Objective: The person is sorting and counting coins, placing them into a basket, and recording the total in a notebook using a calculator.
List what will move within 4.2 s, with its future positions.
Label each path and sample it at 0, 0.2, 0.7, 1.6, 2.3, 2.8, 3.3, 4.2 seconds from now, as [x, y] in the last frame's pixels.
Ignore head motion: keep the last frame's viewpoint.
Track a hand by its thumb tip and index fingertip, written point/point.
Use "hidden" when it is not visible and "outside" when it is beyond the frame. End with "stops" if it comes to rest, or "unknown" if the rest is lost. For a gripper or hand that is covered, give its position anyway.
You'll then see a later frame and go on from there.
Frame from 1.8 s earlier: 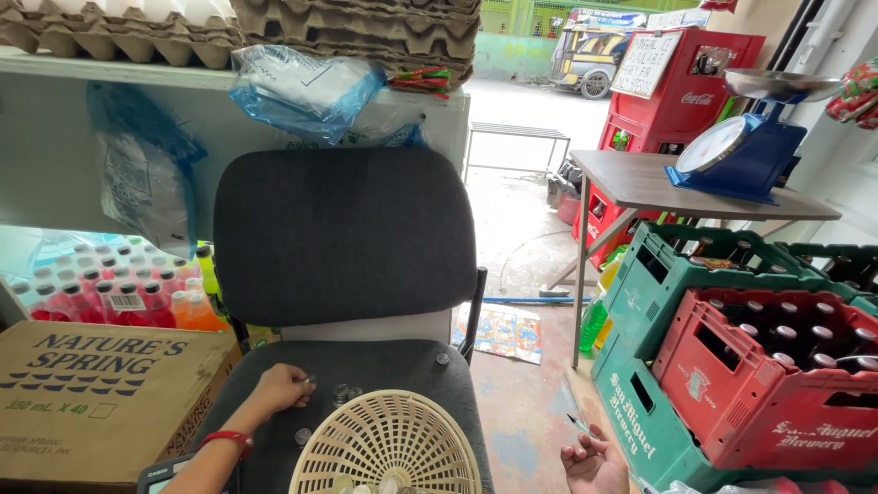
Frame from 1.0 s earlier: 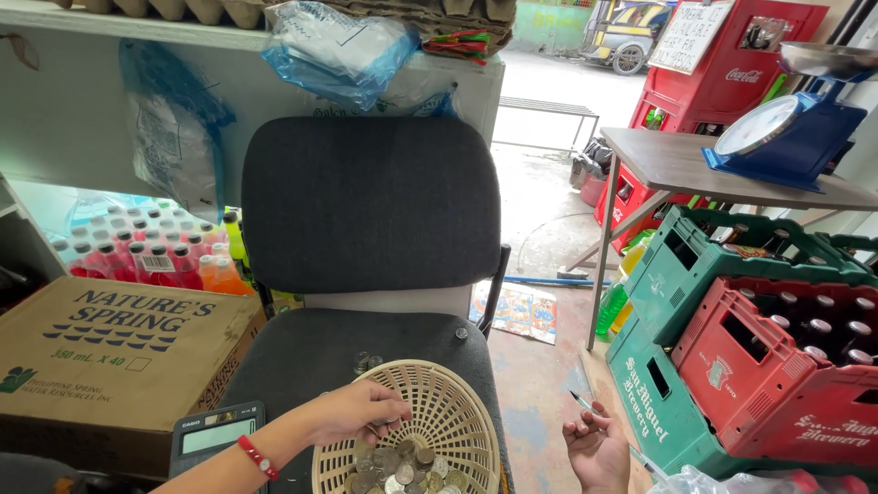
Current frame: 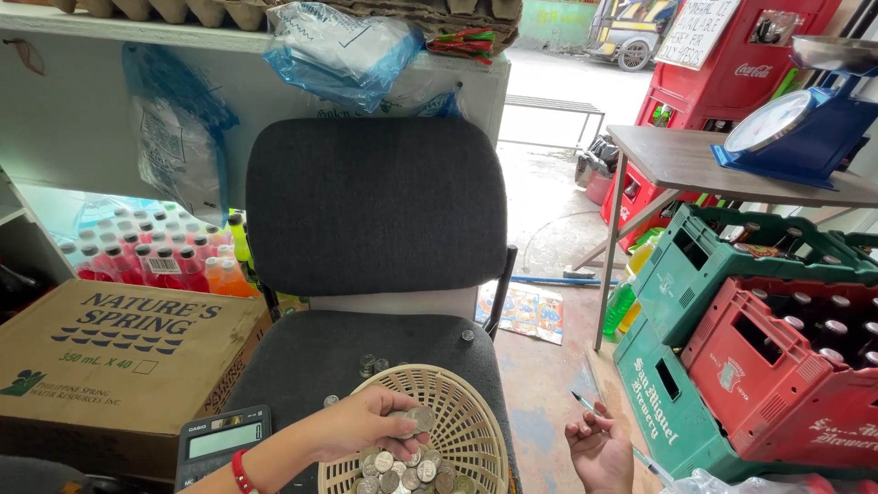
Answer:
handful of coins: [417, 419] [412, 427] [414, 414] [425, 460] hidden hidden hidden hidden
handful of coins: [370, 364] [370, 364] [370, 364] [370, 364] [376, 367] [334, 344] [382, 404] [423, 458]
left hand: [418, 423]/[435, 427] [422, 425]/[422, 441] [416, 407]/[431, 402] [379, 417]/[418, 392] [370, 379]/[371, 369] [345, 342]/[350, 336] [415, 418]/[405, 420] [424, 448]/[420, 457]

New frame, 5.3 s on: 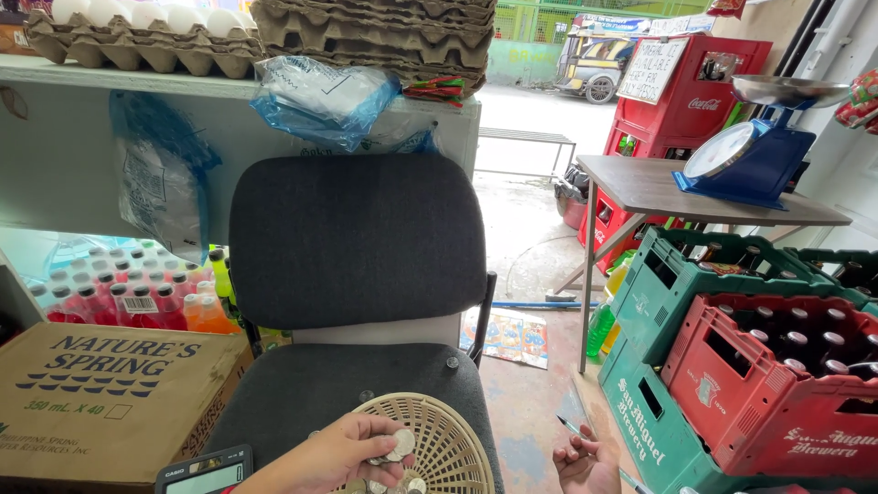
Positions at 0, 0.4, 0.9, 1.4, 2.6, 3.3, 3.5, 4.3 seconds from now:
handful of coins: [398, 445] [407, 478] [403, 443] [389, 440] hidden hidden hidden hidden
handful of coins: hidden hidden hidden hidden hidden [366, 416] [384, 440] [409, 480]
left hand: [395, 444]/[412, 432] [411, 459]/[416, 475] [406, 443]/[421, 429] [390, 431]/[410, 402] [370, 404]/[366, 402] [370, 417]/[372, 426] [409, 457]/[400, 458] [414, 474]/[415, 459]

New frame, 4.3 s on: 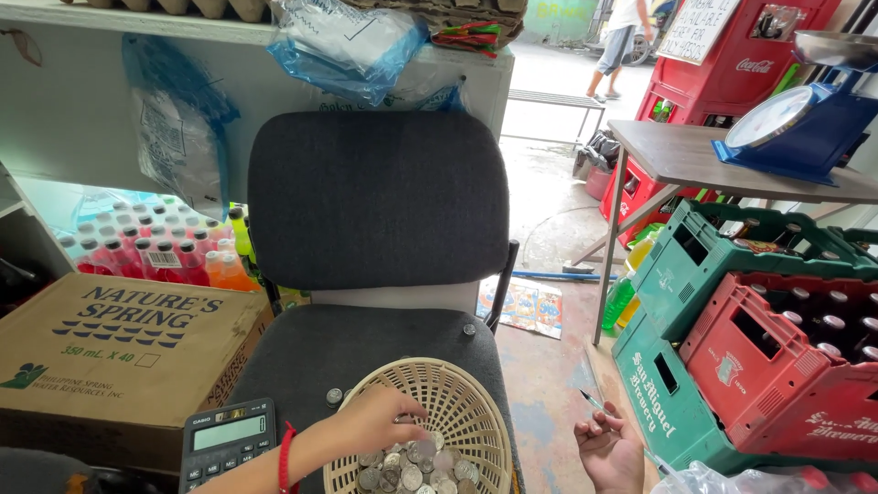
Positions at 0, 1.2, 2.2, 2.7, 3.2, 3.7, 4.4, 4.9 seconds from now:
handful of coins: [424, 439] [410, 438] [416, 412] hidden hidden hidden hidden hidden
left hand: [429, 434]/[430, 420] [411, 425]/[424, 414] [409, 407]/[433, 397] [371, 333]/[385, 330] [344, 420]/[346, 383] [340, 404]/[336, 378] [403, 381]/[405, 342] [403, 381]/[410, 370]
right hand: [603, 417]/[608, 403] [602, 417]/[605, 403] [603, 417]/[607, 403] [606, 421]/[610, 407] [603, 417]/[607, 404] [606, 420]/[608, 406] [606, 426]/[609, 412] [613, 435]/[614, 424]

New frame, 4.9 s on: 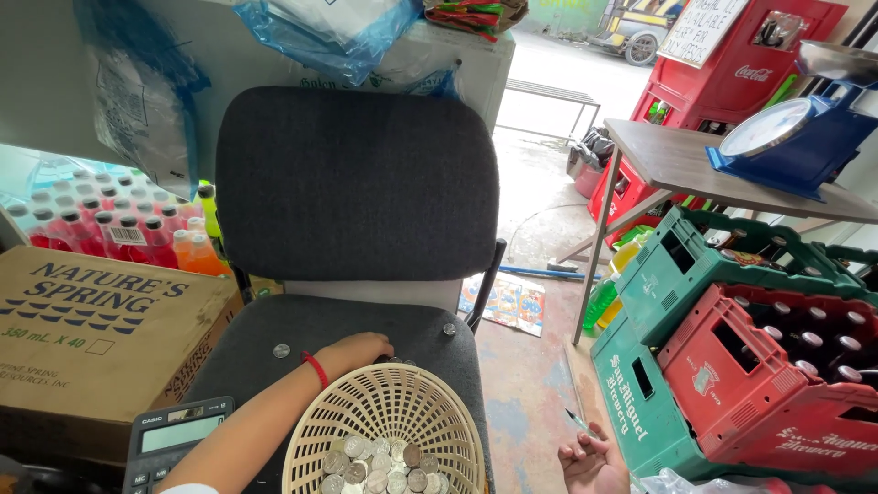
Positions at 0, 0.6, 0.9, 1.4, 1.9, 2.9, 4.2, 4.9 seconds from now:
beige plastic basket: [386, 440] [390, 440] [438, 444] [481, 431] stops
pen: [595, 439] [497, 451] [546, 459] [585, 451] stops
handful of coins: hidden hidden hidden hidden [393, 371] [404, 338] [398, 311] [396, 376]
left hand: [383, 375]/[391, 364] [381, 365]/[373, 363] [368, 358]/[373, 348] [437, 419]/[460, 387] [376, 388]/[377, 384] [414, 346]/[417, 336] [403, 326]/[408, 317] [406, 397]/[395, 368]
right hand: [592, 437]/[594, 426] [458, 431]/[480, 423] [511, 458]/[532, 436] [549, 461]/[576, 439] [546, 465]/[575, 442] [551, 470]/[576, 444] [542, 472]/[568, 443] [538, 465]/[571, 440]

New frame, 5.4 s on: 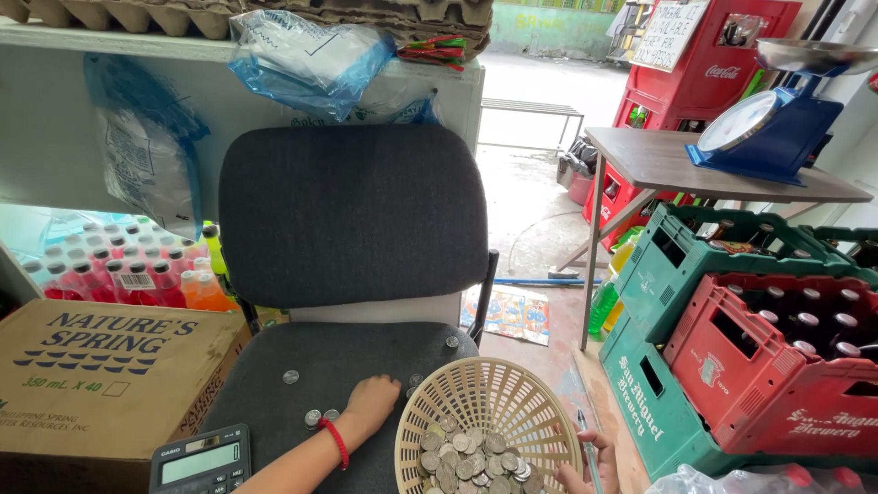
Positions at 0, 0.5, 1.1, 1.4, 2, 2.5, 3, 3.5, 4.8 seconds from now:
handful of coins: [400, 373] [396, 351] [414, 349] [421, 345] [440, 338] hidden hidden hidden hidden
left hand: [387, 398]/[392, 390] [398, 346]/[407, 343] [418, 341]/[426, 339] [426, 384]/[415, 379] [456, 348]/[463, 347] [415, 383]/[419, 362] [415, 407]/[406, 412] [418, 346]/[421, 334] [356, 432]/[360, 433]

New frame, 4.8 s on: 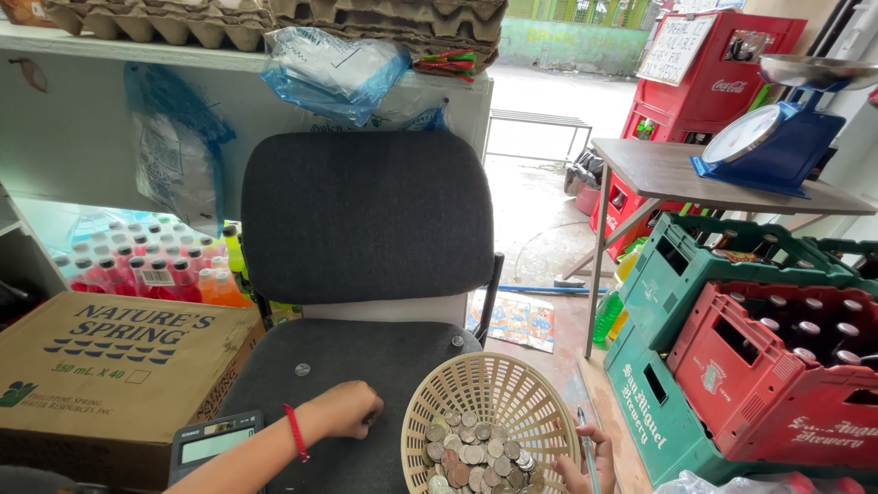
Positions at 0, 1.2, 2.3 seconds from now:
left hand: [361, 426]/[365, 426] [343, 417]/[358, 410] [351, 393]/[359, 378]

